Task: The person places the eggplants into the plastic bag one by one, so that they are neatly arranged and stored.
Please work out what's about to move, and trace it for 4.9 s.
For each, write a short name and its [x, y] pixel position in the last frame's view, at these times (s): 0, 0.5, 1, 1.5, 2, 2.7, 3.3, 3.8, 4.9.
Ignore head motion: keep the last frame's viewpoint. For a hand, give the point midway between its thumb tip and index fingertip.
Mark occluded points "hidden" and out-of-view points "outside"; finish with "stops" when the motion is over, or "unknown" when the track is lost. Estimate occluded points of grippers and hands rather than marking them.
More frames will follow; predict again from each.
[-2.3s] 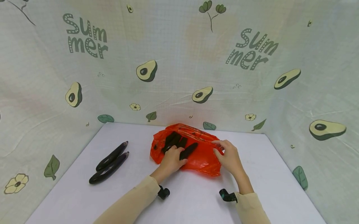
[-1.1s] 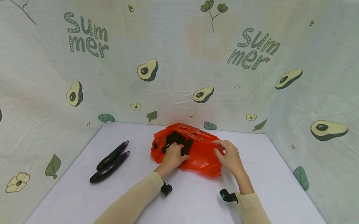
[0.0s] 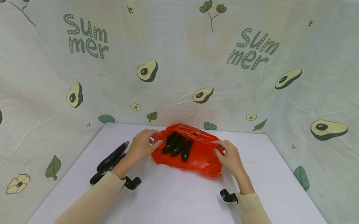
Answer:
long dark purple eggplant: [113, 156] [113, 156] [113, 156] [113, 156] [114, 156] [115, 155] [123, 148] [141, 155] [178, 156]
left hand: [160, 140] [127, 136] [110, 150] [106, 156] [108, 159] [108, 161] [117, 156] [136, 161] [174, 163]

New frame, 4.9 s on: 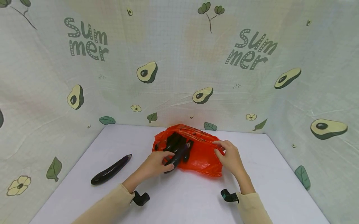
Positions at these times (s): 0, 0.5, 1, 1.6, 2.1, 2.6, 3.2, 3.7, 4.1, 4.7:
long dark purple eggplant: [178, 156] [188, 154] [193, 154] stops
left hand: [175, 163] [186, 160] [193, 158] [197, 156] [196, 159] [196, 159] [196, 157] [194, 157] [179, 154] [140, 150]

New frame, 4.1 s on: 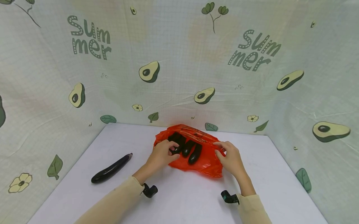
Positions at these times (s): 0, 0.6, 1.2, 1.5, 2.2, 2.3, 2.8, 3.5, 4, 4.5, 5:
long dark purple eggplant: [112, 170] [112, 170] [112, 170] [112, 170] [114, 168] [114, 168] [115, 167] [124, 162] [134, 159] [152, 160] [170, 157]
left hand: [180, 154] [141, 149] [114, 164] [108, 170] [107, 175] [107, 175] [108, 175] [118, 170] [129, 166] [147, 165] [166, 163]

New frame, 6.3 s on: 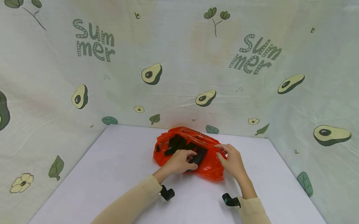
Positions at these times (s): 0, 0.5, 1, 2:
left hand: [199, 163] [205, 162] stops

